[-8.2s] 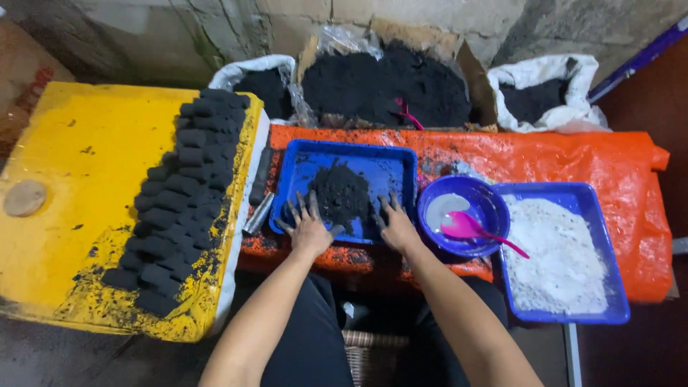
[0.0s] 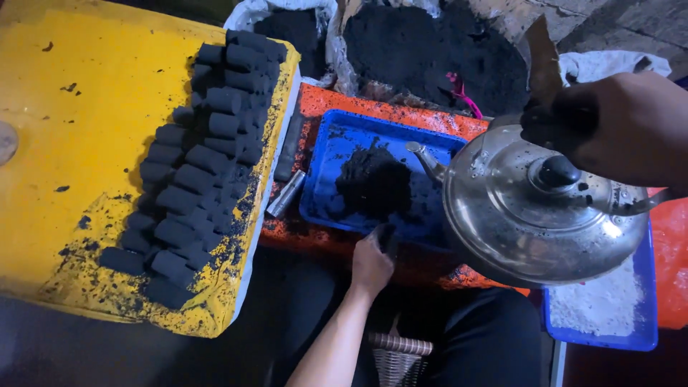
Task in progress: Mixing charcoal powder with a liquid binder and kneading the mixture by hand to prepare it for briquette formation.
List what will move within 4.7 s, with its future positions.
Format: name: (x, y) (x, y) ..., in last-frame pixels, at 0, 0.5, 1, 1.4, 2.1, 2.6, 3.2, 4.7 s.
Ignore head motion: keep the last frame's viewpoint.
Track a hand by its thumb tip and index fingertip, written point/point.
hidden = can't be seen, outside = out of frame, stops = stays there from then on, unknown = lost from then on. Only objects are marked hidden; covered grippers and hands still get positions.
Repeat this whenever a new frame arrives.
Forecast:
metal kettle: (543, 204) (550, 200) (539, 206) (534, 204) (530, 200) stops
left hand: (395, 239)/(392, 225) (394, 240)/(395, 228) (394, 240)/(396, 234) (391, 241)/(390, 228) (391, 243)/(391, 230) (392, 241)/(391, 230) (393, 242)/(392, 229) (393, 247)/(399, 245)
right hand: (556, 144)/(552, 120) (559, 147)/(543, 122) (540, 155)/(535, 136) (533, 153)/(518, 133) (525, 147)/(515, 136) (514, 144)/(512, 140) (515, 145)/(507, 144) (522, 153)/(516, 155)

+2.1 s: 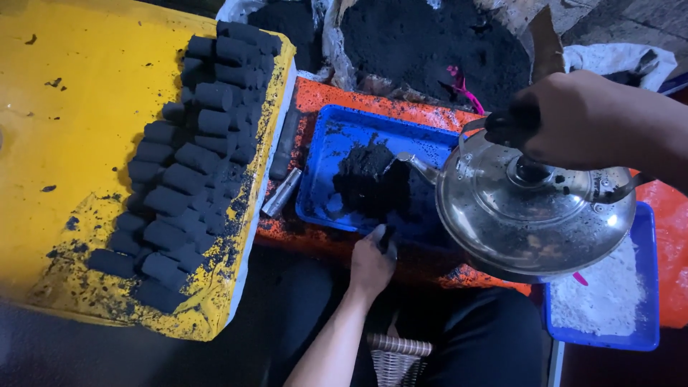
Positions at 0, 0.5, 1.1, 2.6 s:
left hand: (389, 242)/(389, 228) (390, 239)/(389, 227) (391, 241)/(390, 227) (391, 246)/(397, 244)
right hand: (529, 142)/(519, 131) (518, 140)/(516, 135) (520, 141)/(511, 140) (527, 150)/(520, 151)

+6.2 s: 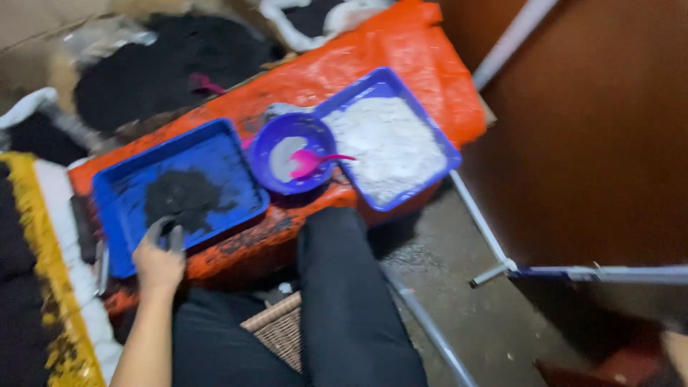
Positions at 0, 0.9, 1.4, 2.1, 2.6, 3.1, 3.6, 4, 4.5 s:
mound of damp black charcoal mixture: (183, 200) (173, 205) (183, 201) (184, 199) (179, 201) (184, 200) (180, 206) (182, 209) (194, 209)
left hand: (177, 226)/(172, 220) (183, 228)/(140, 191) (163, 215)/(161, 201) (169, 226)/(165, 201) (162, 225)/(147, 192) (172, 215)/(159, 194) (157, 212)/(139, 188) (157, 225)/(147, 201) (159, 213)/(154, 191)
right hand: (638, 304)/(624, 250) (147, 200)/(152, 176) (192, 210)/(169, 195) (186, 207)/(162, 194) (181, 201)/(162, 188) (179, 209)/(160, 192) (169, 189)/(143, 174) (168, 213)/(143, 193) (198, 203)/(173, 189)

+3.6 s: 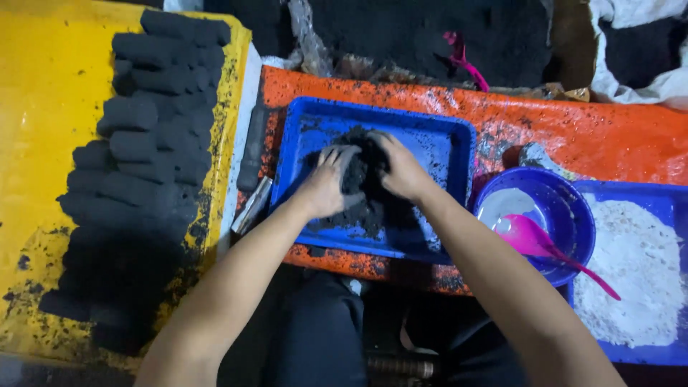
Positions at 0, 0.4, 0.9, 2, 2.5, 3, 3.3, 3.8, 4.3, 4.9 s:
left hand: (366, 197)/(358, 152) (348, 203)/(352, 168) (343, 179)/(354, 153) (352, 184)/(359, 161) (364, 210)/(362, 162) (344, 192)/(356, 164) (325, 223)/(352, 171) (349, 191)/(353, 160) (339, 164)/(341, 160) (342, 178)/(343, 169)
right hand: (378, 168)/(365, 134) (364, 196)/(353, 156) (378, 188)/(368, 159) (372, 199)/(367, 165) (359, 193)/(368, 156) (376, 195)/(371, 163) (369, 236)/(369, 180) (375, 196)/(369, 150) (383, 188)/(374, 154) (369, 190)/(365, 170)

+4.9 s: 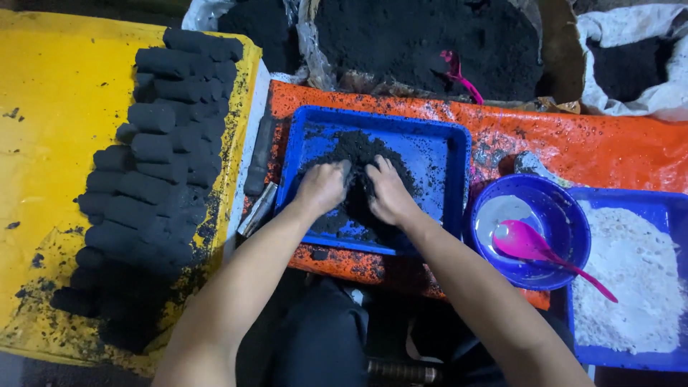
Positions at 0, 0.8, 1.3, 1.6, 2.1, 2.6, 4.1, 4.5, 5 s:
mound of damp black charcoal mixture: (358, 186) (362, 180) (360, 187) (360, 187) (359, 186) (358, 183) (356, 205) (358, 199) (361, 194)
left hand: (343, 184)/(343, 176) (364, 220)/(343, 155) (360, 202)/(359, 165) (358, 217)/(356, 172) (348, 196)/(349, 165) (362, 234)/(355, 175) (344, 200)/(354, 173) (355, 195)/(358, 160) (343, 204)/(354, 173)
right hand: (369, 195)/(365, 176) (380, 177)/(393, 151) (368, 179)/(362, 161) (375, 211)/(365, 169) (370, 198)/(369, 164) (371, 226)/(359, 168) (370, 208)/(359, 173) (367, 191)/(362, 164) (374, 209)/(365, 169)

